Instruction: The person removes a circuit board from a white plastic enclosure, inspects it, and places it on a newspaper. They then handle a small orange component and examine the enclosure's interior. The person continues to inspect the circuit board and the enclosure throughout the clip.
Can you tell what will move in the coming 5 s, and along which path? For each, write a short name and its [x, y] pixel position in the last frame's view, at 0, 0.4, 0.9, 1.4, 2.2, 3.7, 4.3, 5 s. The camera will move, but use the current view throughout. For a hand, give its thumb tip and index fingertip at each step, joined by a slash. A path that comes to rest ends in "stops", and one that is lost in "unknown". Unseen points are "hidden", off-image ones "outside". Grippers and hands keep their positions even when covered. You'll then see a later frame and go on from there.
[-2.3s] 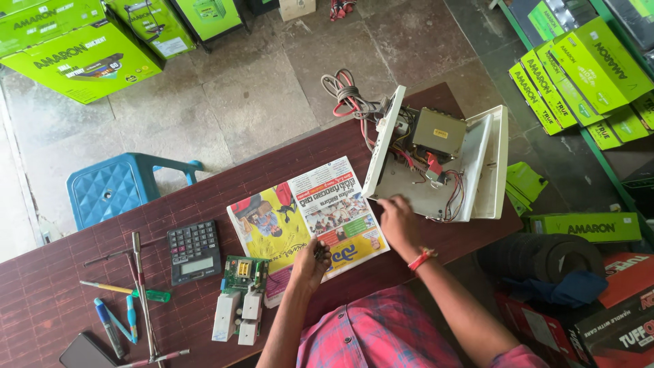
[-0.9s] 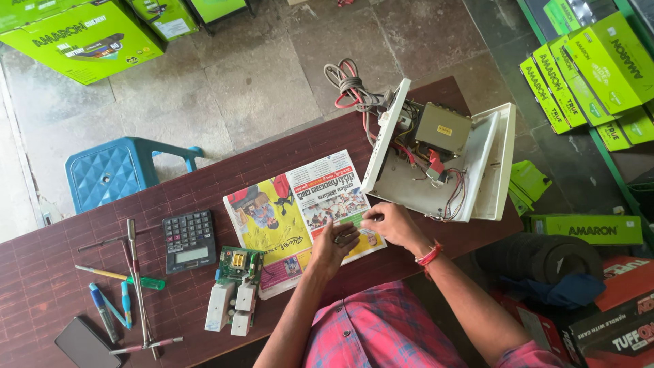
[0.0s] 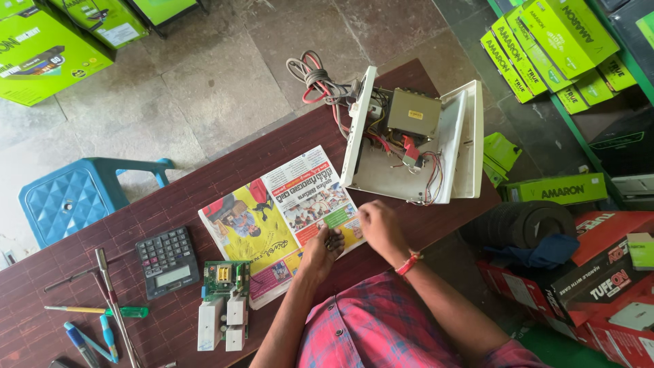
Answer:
left hand: [323, 224]/[338, 232] [325, 228]/[334, 237] [325, 229]/[334, 238] [324, 229]/[332, 239] [326, 225]/[335, 235] [327, 226]/[336, 235] [326, 224]/[338, 233] [316, 225]/[321, 234]
right hand: [360, 213]/[363, 211] [408, 196]/[415, 190] [408, 197]/[427, 188] [406, 197]/[418, 191] [409, 187]/[405, 185] [424, 155]/[434, 140] [411, 172]/[410, 174] [338, 230]/[338, 222]

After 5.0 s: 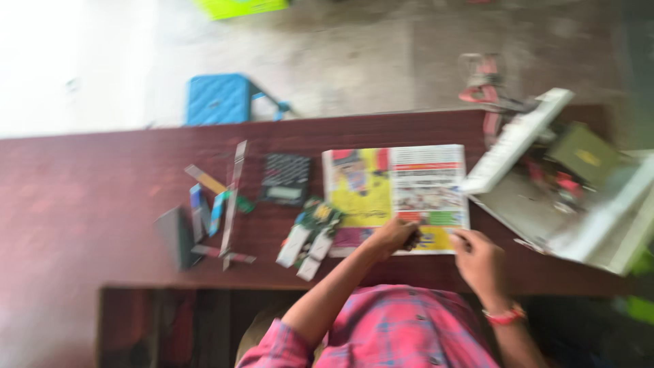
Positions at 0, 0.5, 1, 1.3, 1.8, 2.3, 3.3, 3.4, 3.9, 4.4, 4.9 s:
open white enclosure with transformer and cables: [560, 182] [560, 182] [560, 182] [560, 182] [560, 182] [570, 198] [563, 201] [564, 201] [562, 209] [565, 212] [568, 207]
bunch of small metal screws and nuts: [411, 238] [383, 206] [355, 173] [355, 183] stops
left hand: [414, 223]/[414, 233] [348, 163]/[351, 163] [350, 177]/[360, 162] [351, 176]/[356, 158] [448, 222]/[441, 212] [504, 194]/[494, 183] [521, 188]/[515, 163] [522, 187]/[516, 163] [524, 186]/[520, 164] [524, 197]/[512, 170] [505, 204]/[506, 172]
right hand: [453, 237]/[454, 230] [437, 259]/[439, 253] [503, 303]/[507, 298] [580, 307]/[583, 300] outside outside [636, 214]/outside [638, 213]/outside [636, 211]/outside [637, 214]/outside [633, 231]/outside

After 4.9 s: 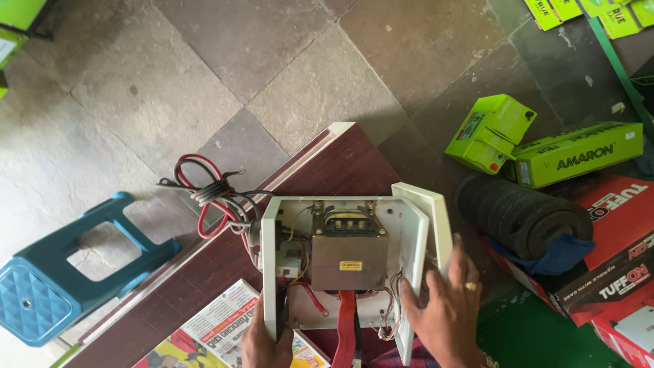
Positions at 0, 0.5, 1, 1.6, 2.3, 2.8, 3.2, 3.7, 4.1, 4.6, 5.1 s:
open white enclosure with transformer and cables: [349, 268] [352, 271] [353, 273] [350, 308] [354, 270] [344, 286] [346, 267] [345, 278] [346, 262] [343, 281] [345, 282]
left hand: [285, 326]/[268, 282] [289, 330]/[269, 293] [289, 339]/[267, 303] outside/[246, 329] [241, 295]/[235, 287] [247, 354]/[235, 312] [265, 343]/[250, 309] [267, 340]/[250, 309] [269, 342]/[246, 314] [272, 336]/[249, 315] [272, 338]/[250, 318]
right hand: [405, 285]/[432, 279] [402, 330]/[420, 300] [394, 334]/[417, 303] [416, 354]/[415, 314] [438, 281]/[448, 284] [407, 327]/[415, 298] [390, 324]/[406, 293] [392, 341]/[411, 312] [389, 212]/[384, 210] [383, 170]/[378, 166] [390, 189]/[380, 184]

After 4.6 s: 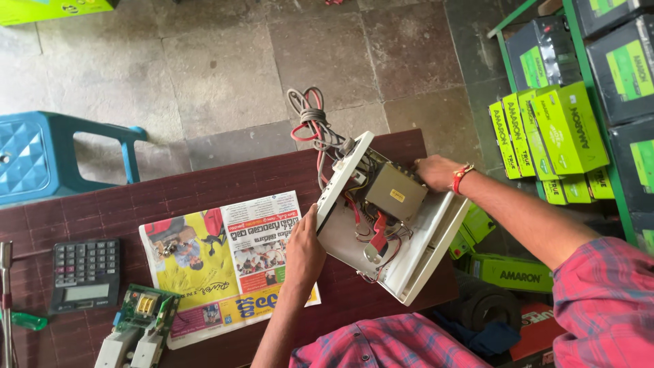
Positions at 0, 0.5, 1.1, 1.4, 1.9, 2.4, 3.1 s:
green circuit board with heat sinks: [138, 329] [138, 329] [138, 329] [138, 329] [138, 329] [67, 356] [95, 335]
left hand: [314, 234]/[312, 204] [312, 236]/[312, 207] [308, 240]/[307, 210] [296, 256]/[287, 239] [245, 322]/[251, 315] [162, 345]/[106, 331] [165, 327]/[114, 306]
right hand: [427, 177]/[423, 174] [429, 188]/[423, 183] [430, 184]/[420, 173] [467, 192]/[468, 192] [234, 280]/[238, 274] [235, 266]/[242, 268] [265, 306]/[267, 295]

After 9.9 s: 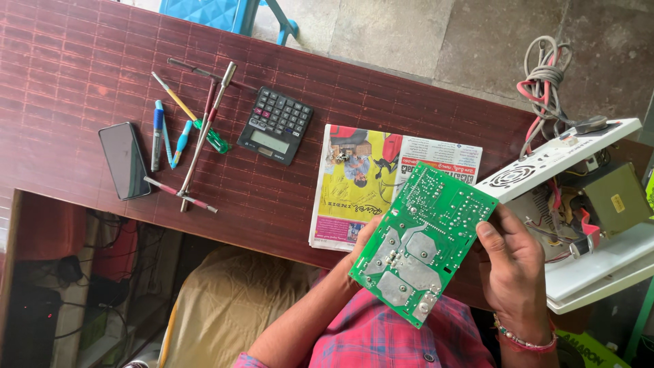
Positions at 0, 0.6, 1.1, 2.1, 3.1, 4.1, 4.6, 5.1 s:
green circuit board with heat sinks: [423, 243] [414, 232] [426, 250] [442, 253] stops
left hand: [386, 215]/[416, 218] [411, 239]/[405, 213] [421, 275]/[395, 206] [381, 272]/[390, 228] [377, 272]/[385, 229] [378, 270]/[385, 229] [396, 297]/[379, 227] [405, 319]/[367, 257]
right hand: [482, 226]/[478, 196] [498, 211]/[481, 187] [469, 240]/[459, 193] [509, 248]/[497, 204] [500, 249]/[489, 207] unknown

